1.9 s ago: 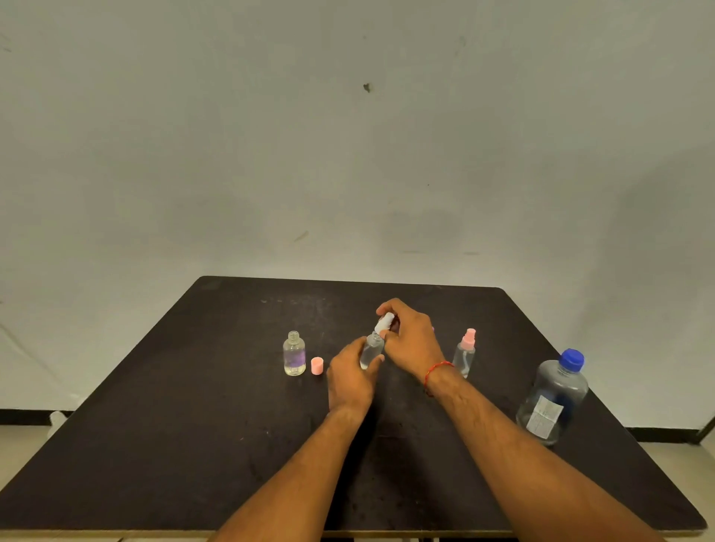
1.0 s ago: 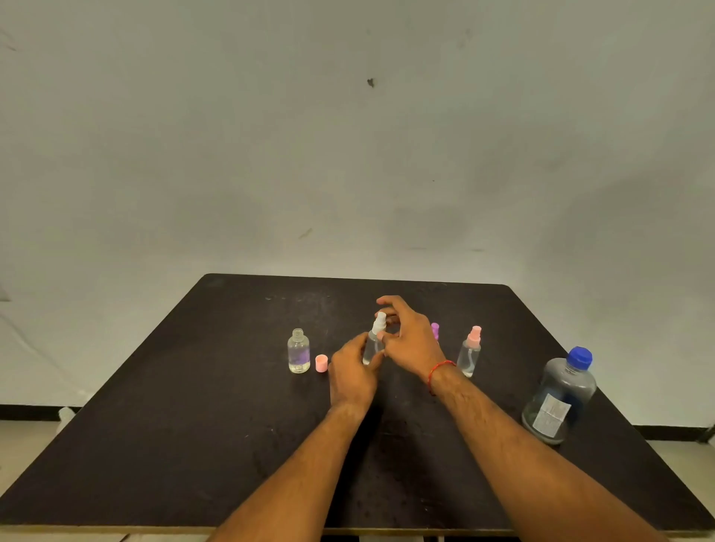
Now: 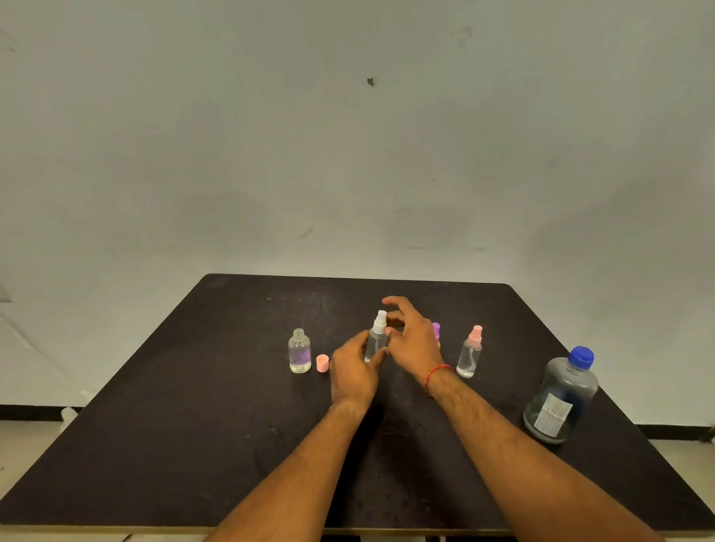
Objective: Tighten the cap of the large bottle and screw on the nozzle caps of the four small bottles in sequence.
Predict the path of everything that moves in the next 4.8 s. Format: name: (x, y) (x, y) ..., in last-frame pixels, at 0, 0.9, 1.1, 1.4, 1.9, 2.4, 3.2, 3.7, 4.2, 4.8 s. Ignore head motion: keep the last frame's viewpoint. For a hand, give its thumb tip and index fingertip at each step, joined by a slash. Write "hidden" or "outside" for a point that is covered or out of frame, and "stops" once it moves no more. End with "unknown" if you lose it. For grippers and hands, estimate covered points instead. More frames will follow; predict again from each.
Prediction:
small clear spray bottle with white nozzle: (377, 338) (377, 339) (378, 339) (377, 338) (379, 337) (376, 341) (374, 347) (373, 348) (368, 354) (372, 343)
left hand: (386, 349)/(382, 334) (386, 351)/(384, 336) (386, 350)/(384, 336) (386, 349)/(383, 336) (388, 349)/(383, 335) (384, 354)/(382, 356) (380, 357)/(376, 357) (373, 362)/(365, 364) (334, 352)/(333, 362) (296, 358)/(279, 347)
right hand: (388, 335)/(382, 303) (380, 332)/(376, 308) (375, 330)/(379, 316) (378, 333)/(377, 309) (382, 332)/(379, 310) (378, 335)/(376, 320) (373, 339)/(374, 323) (371, 342)/(373, 321) (363, 341)/(363, 329) (321, 363)/(328, 348)

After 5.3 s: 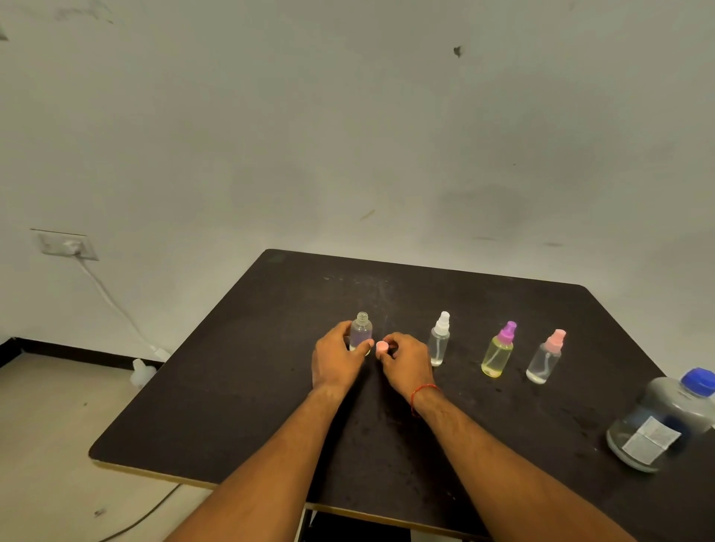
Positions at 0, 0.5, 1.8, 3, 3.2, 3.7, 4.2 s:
small clear bottle with purple label: (361, 334) (365, 335) (379, 332) stops
small pink cap: (382, 349) (385, 327) (385, 312) stops
left hand: (372, 342)/(361, 326) (378, 340)/(368, 327) (390, 341)/(379, 326) (391, 336)/(380, 320) stops
right hand: (381, 345)/(382, 347) (383, 329)/(382, 319) (391, 320)/(379, 299) (391, 320)/(381, 291) (391, 315)/(388, 293) (381, 314)/(386, 296) (379, 316)/(387, 302)

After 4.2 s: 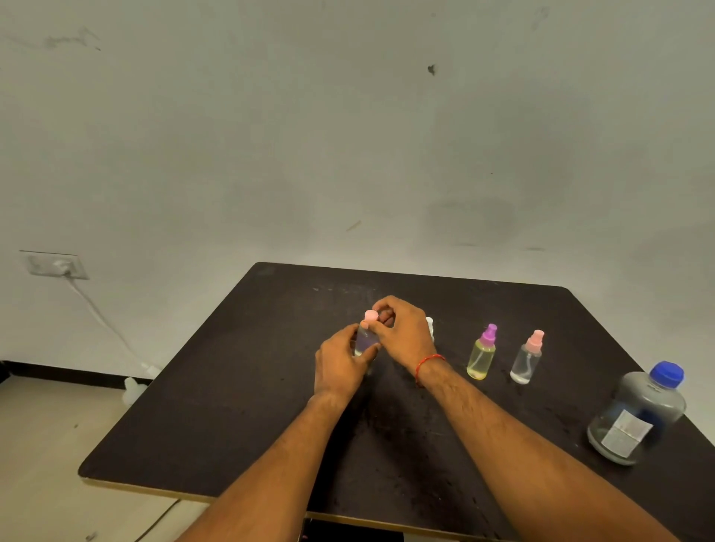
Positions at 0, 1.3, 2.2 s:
left hand: (379, 345)/(365, 327) (376, 349)/(371, 344) (372, 352)/(369, 339)
right hand: (363, 324)/(371, 310) (373, 330)/(369, 322) (368, 340)/(373, 314)

